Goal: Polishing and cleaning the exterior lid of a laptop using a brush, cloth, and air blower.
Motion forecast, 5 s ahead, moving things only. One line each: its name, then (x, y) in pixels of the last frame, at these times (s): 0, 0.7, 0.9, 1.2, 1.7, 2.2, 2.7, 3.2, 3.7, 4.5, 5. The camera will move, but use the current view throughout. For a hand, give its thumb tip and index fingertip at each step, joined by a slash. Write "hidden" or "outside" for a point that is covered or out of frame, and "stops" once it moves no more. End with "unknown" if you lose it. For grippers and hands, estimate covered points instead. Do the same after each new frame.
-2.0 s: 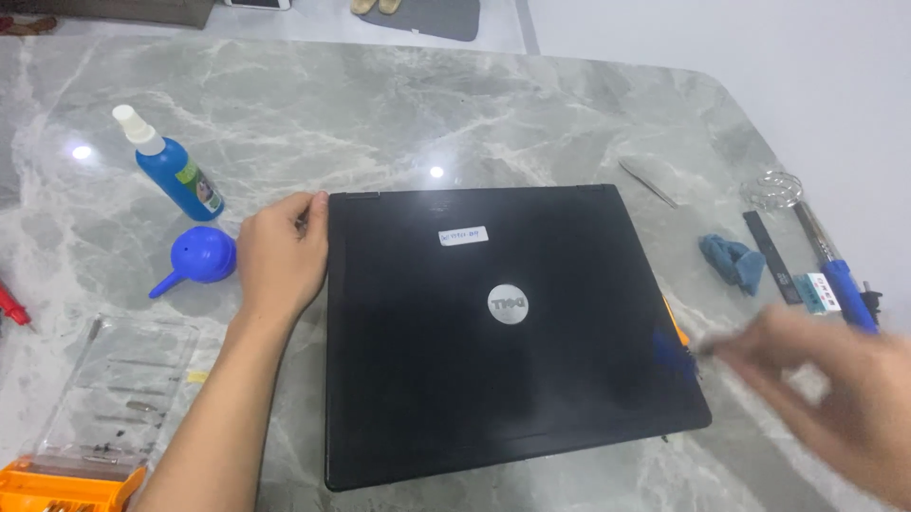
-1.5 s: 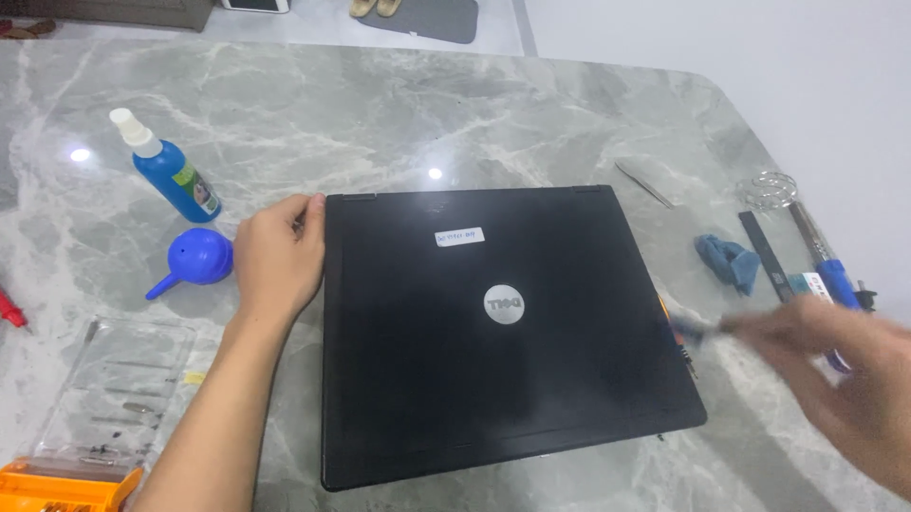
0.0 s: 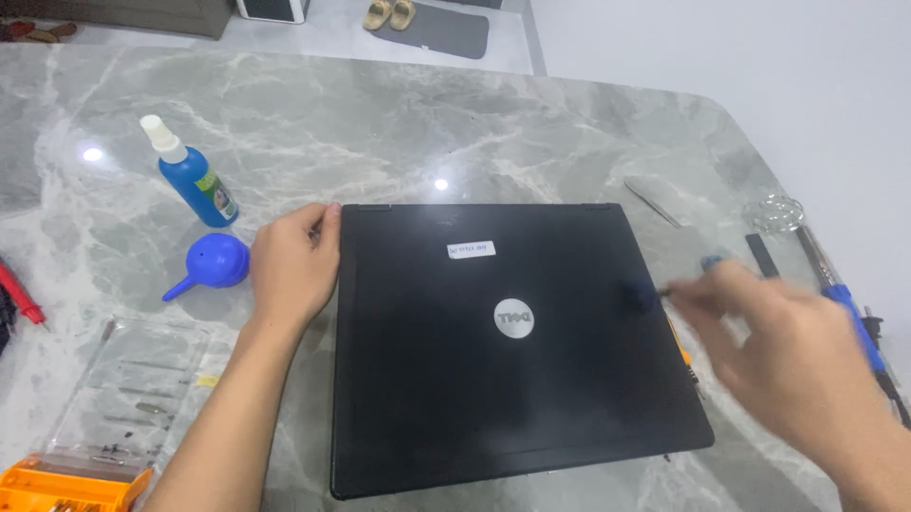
blue-bristled fan brush: (663, 294) (590, 433) (591, 276) (553, 285) (483, 303) (402, 323) (390, 294) (393, 260) (395, 229) (462, 231) (461, 325)
right hand: (698, 316)/(712, 309) (607, 369)/(609, 359) (610, 281)/(610, 266) (574, 253)/(590, 245) (510, 268)/(501, 260) (427, 306)/(422, 301) (403, 294)/(409, 278) (423, 207)/(439, 203) (401, 212)/(409, 201) (470, 198)/(472, 188) (483, 303)/(473, 288)

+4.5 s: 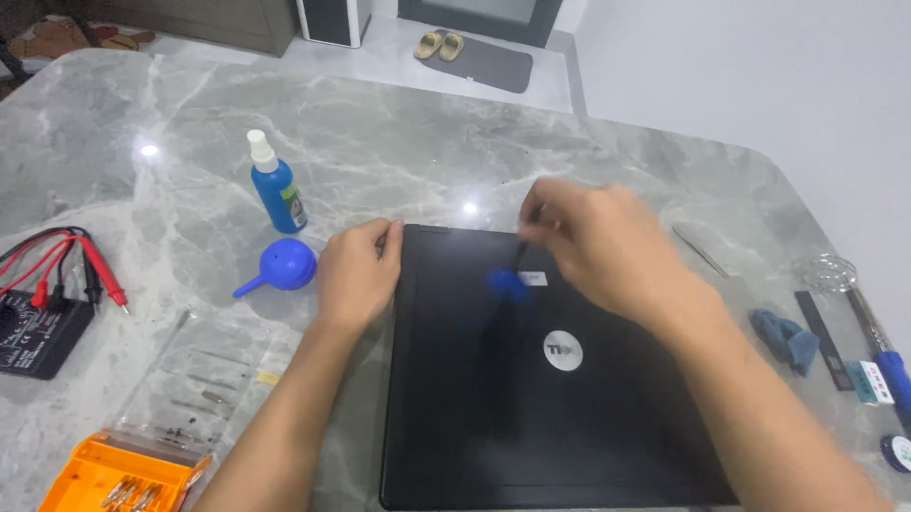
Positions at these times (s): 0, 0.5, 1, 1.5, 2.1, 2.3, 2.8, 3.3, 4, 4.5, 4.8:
blue-bristled fan brush: (518, 259) (513, 348) (580, 313) (615, 271) (653, 226) (568, 319) (560, 391) (619, 283) (681, 271) (656, 226) (563, 313)
left hand: (398, 222)/(395, 238) (396, 219)/(389, 239) (395, 221)/(388, 236) (393, 224)/(387, 233) stops
right hand: (529, 229)/(532, 219) (536, 330)/(527, 315) (583, 306)/(591, 287) (616, 329)/(627, 319) (642, 243)/(654, 252) (587, 332)/(600, 332) (600, 368)/(604, 371) (629, 278)/(645, 277) (689, 280)/(713, 287) (636, 256)/(646, 245) (586, 330)/(583, 319)

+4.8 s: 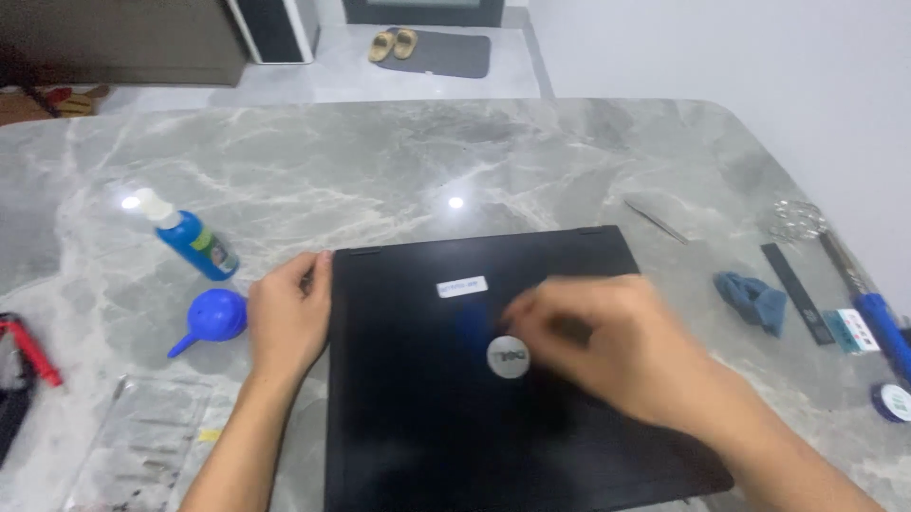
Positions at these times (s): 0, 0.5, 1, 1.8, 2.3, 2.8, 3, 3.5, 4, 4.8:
blue-bristled fan brush: (501, 326) (535, 330) (559, 319) (581, 306) (586, 304) (586, 300) (590, 298) (590, 297) (603, 289) (613, 282)
blue rubber air blower: (215, 317) (215, 317) (238, 318) (392, 250) (415, 271) (388, 255) (355, 251) (344, 246) (362, 253) (377, 273)
left hand: (327, 254)/(326, 261) (218, 306)/(207, 264) (256, 334)/(230, 281) (399, 275)/(406, 232) (432, 290)/(425, 251) (395, 280)/(391, 240) (373, 268)/(359, 255) (361, 255)/(357, 244) (376, 270)/(371, 237) (395, 282)/(392, 267)
right hand: (526, 340)/(523, 329) (571, 348)/(567, 338) (609, 323)/(606, 322) (620, 306)/(626, 306) (622, 301)/(629, 307) (624, 300)/(626, 300) (627, 300)/(627, 298) (630, 303)/(630, 301) (639, 291)/(642, 289) (653, 285)/(664, 288)

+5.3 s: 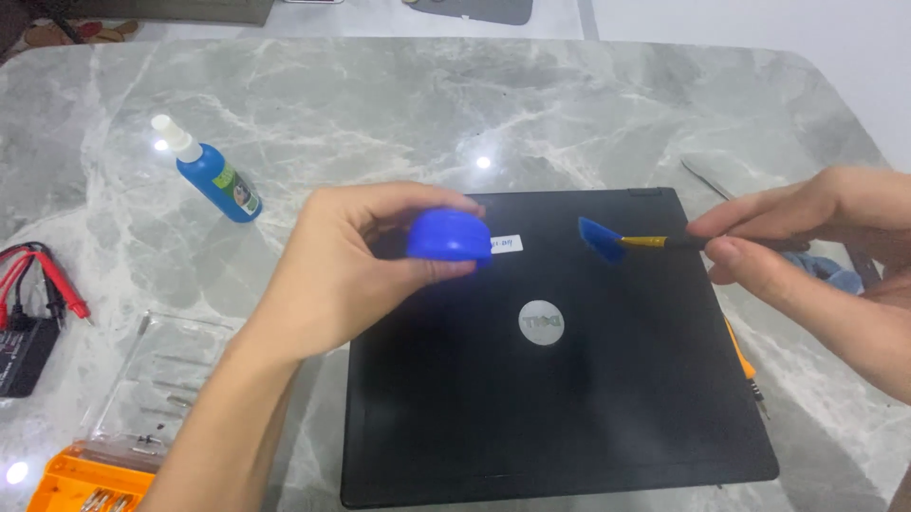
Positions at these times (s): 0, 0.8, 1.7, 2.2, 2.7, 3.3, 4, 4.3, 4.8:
blue-bristled fan brush: (676, 242) (672, 248) (672, 251) (667, 252) (666, 252) (668, 249) (676, 247) (660, 250) (608, 271)
blue rubber air blower: (450, 238) (421, 214) (424, 223) (432, 221) (465, 268) (516, 298) (534, 288) (526, 276) (495, 238)
left hand: (466, 265)/(474, 218) (436, 233)/(419, 171) (443, 239)/(430, 170) (437, 241)/(437, 166) (480, 262)/(475, 224) (532, 306)/(536, 274) (547, 298)/(549, 267) (545, 281)/(540, 252) (512, 245)/(500, 214)
right hand: (728, 244)/(742, 249) (719, 250)/(729, 250) (718, 253)/(724, 253) (714, 256)/(717, 258) (710, 254)/(712, 257) (711, 254)/(715, 256) (717, 249)/(723, 255) (708, 251)/(711, 255) (634, 271)/(655, 265)

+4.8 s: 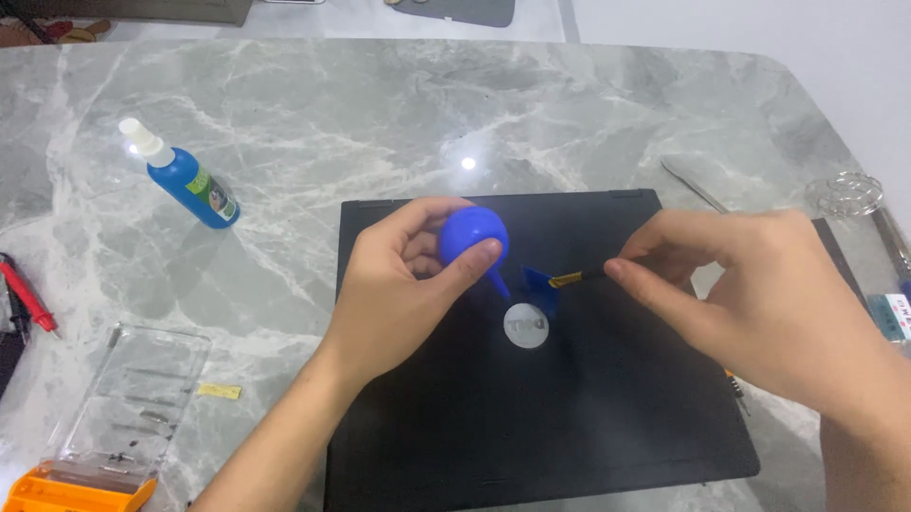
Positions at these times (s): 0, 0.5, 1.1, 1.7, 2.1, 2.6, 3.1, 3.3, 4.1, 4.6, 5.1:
blue-bristled fan brush: (589, 274) (599, 284) (590, 298) (595, 298) (598, 321) (601, 317) (627, 161) (686, 113) (672, 153) (662, 162) (656, 166)
blue rubber air blower: (477, 243) (458, 231) (452, 227) (457, 251) (296, 262) (286, 268) stops
blue spray bottle: (185, 178) (185, 178) (185, 178) (185, 178) (185, 178) (185, 178) (185, 178) (181, 174) (425, 307) (509, 315) (516, 316)
left hand: (494, 250)/(482, 219) (476, 238)/(462, 204) (471, 233)/(459, 197) (479, 253)/(469, 217) (319, 265)/(325, 236) (307, 257)/(290, 216) (199, 163)/(130, 88) (191, 165)/(138, 96) (442, 213)/(479, 184) (526, 320)/(529, 303) (530, 317)/(530, 305)
right hand: (614, 274)/(635, 267) (621, 297)/(643, 294) (603, 314)/(626, 315) (614, 314)/(646, 318) (637, 324)/(658, 333) (637, 316)/(652, 314) (683, 167)/(678, 173) (724, 126)/(715, 141) (702, 165)/(693, 179) (690, 171)/(683, 179) (681, 175)/(677, 183)

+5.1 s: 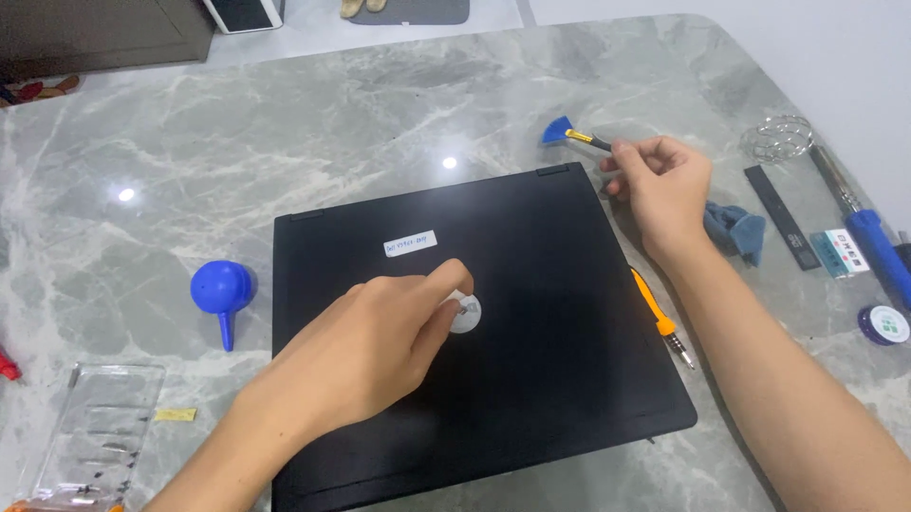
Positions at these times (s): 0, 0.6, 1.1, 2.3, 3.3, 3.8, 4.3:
left hand: (454, 306)/(456, 295) (458, 302)/(449, 294) (455, 310)/(450, 288) (453, 313)/(464, 275) (449, 324)/(463, 272) (425, 328)/(457, 283) (430, 324)/(456, 292)

